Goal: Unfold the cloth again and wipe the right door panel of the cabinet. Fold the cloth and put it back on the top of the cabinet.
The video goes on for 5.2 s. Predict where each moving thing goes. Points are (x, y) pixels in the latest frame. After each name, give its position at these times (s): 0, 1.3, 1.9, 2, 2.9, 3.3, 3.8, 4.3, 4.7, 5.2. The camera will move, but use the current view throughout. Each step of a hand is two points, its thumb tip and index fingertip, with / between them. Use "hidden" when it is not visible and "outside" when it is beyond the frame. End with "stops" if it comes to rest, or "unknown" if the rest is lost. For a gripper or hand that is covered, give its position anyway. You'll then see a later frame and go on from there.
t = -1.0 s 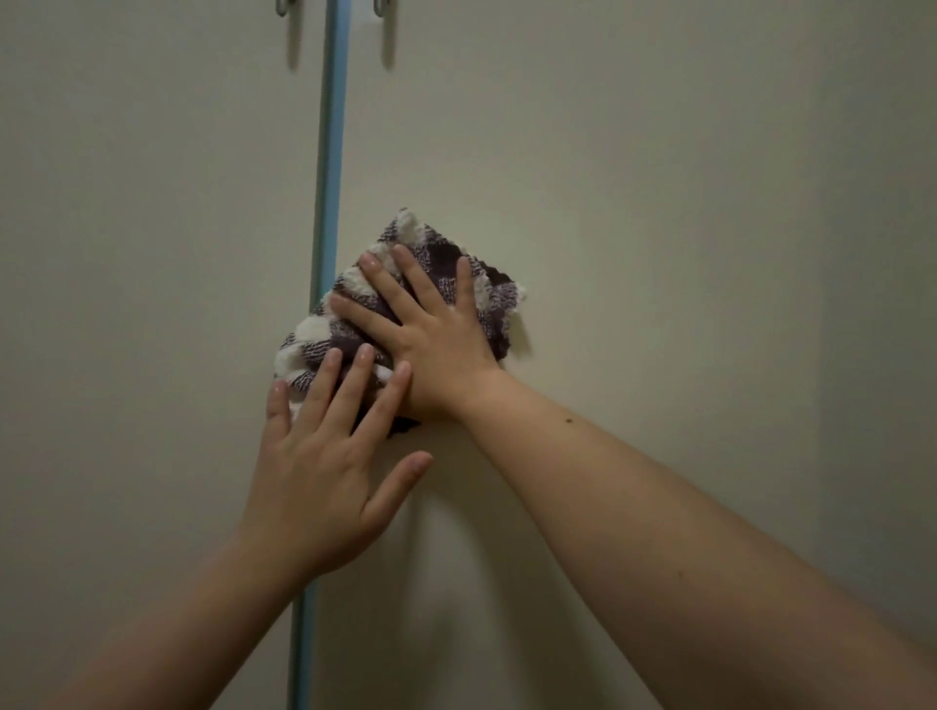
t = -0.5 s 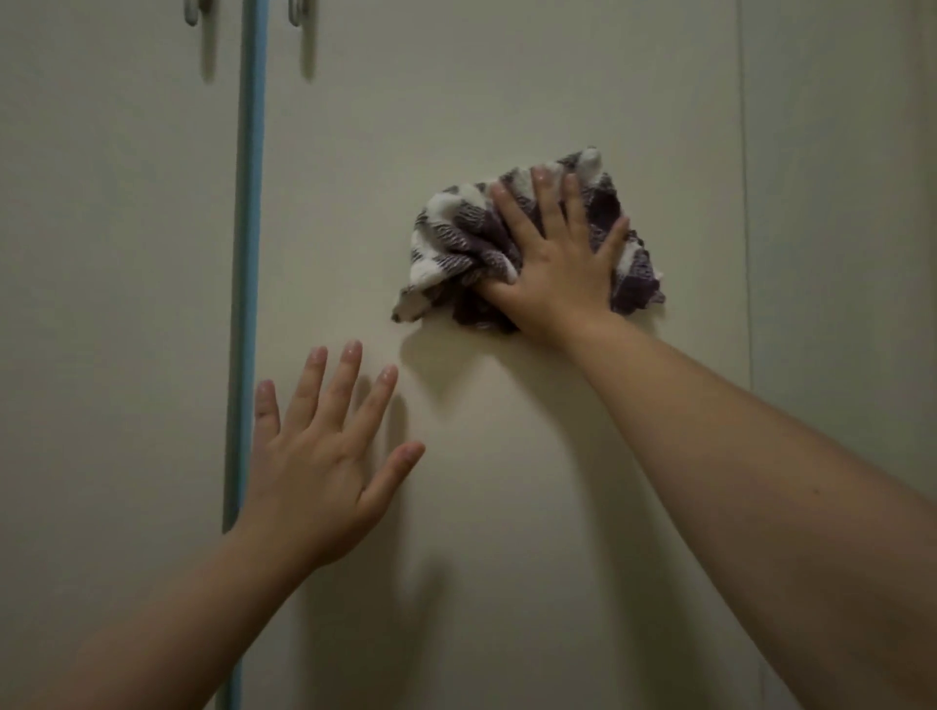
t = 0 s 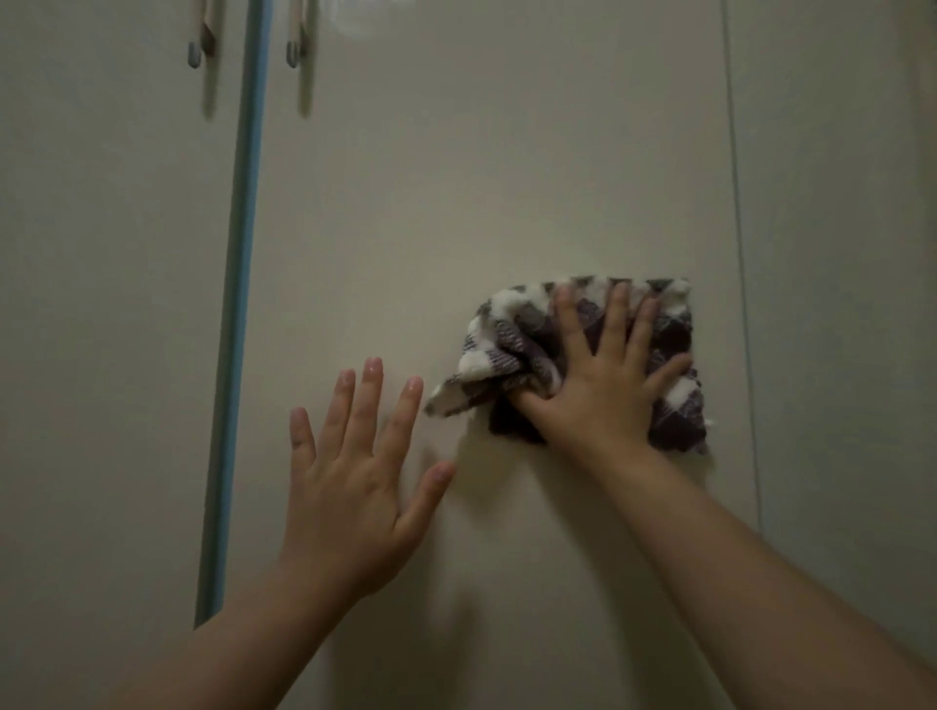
purple and white checkered cloth: (586, 359) outside outside outside outside outside outside outside outside outside
left hand: (441, 451)/(411, 378) outside outside outside outside outside outside outside outside outside
right hand: (504, 382)/(564, 283) outside outside outside outside outside outside outside outside outside

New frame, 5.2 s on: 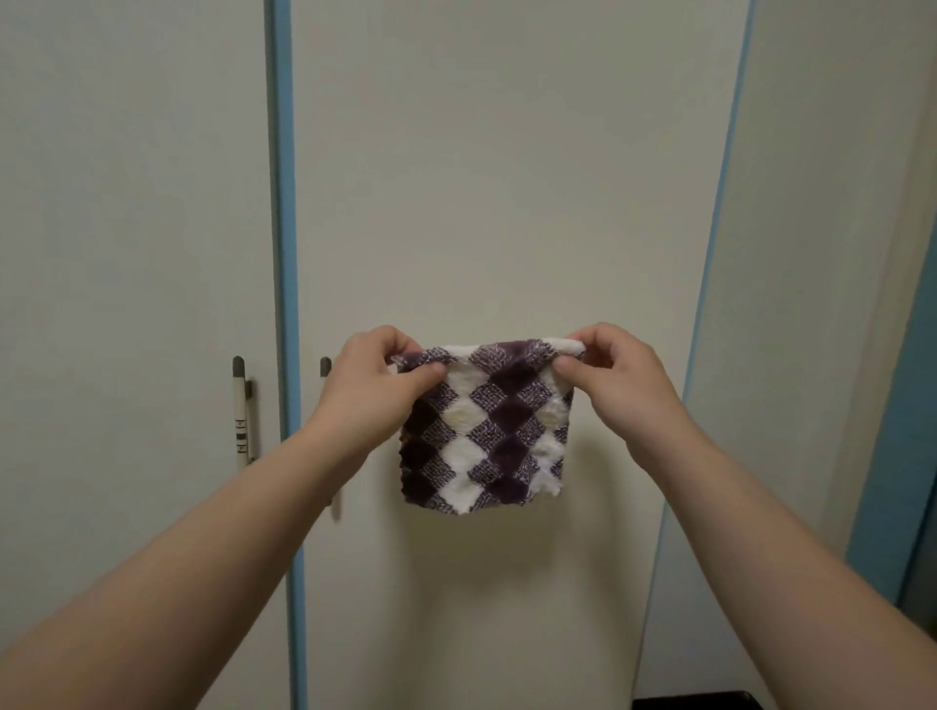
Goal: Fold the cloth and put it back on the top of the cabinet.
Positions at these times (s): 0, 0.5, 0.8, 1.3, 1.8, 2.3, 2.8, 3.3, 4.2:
purple and white checkered cloth: (483, 425) (360, 448) (125, 480) outside outside outside outside outside outside
left hand: (441, 358)/(424, 362) (284, 337)/(264, 345) (53, 364)/(59, 370) outside outside outside outside outside outside
right hand: (552, 356)/(558, 351) (437, 344)/(443, 345) (233, 361)/(228, 365) outside outside outside outside outside outside

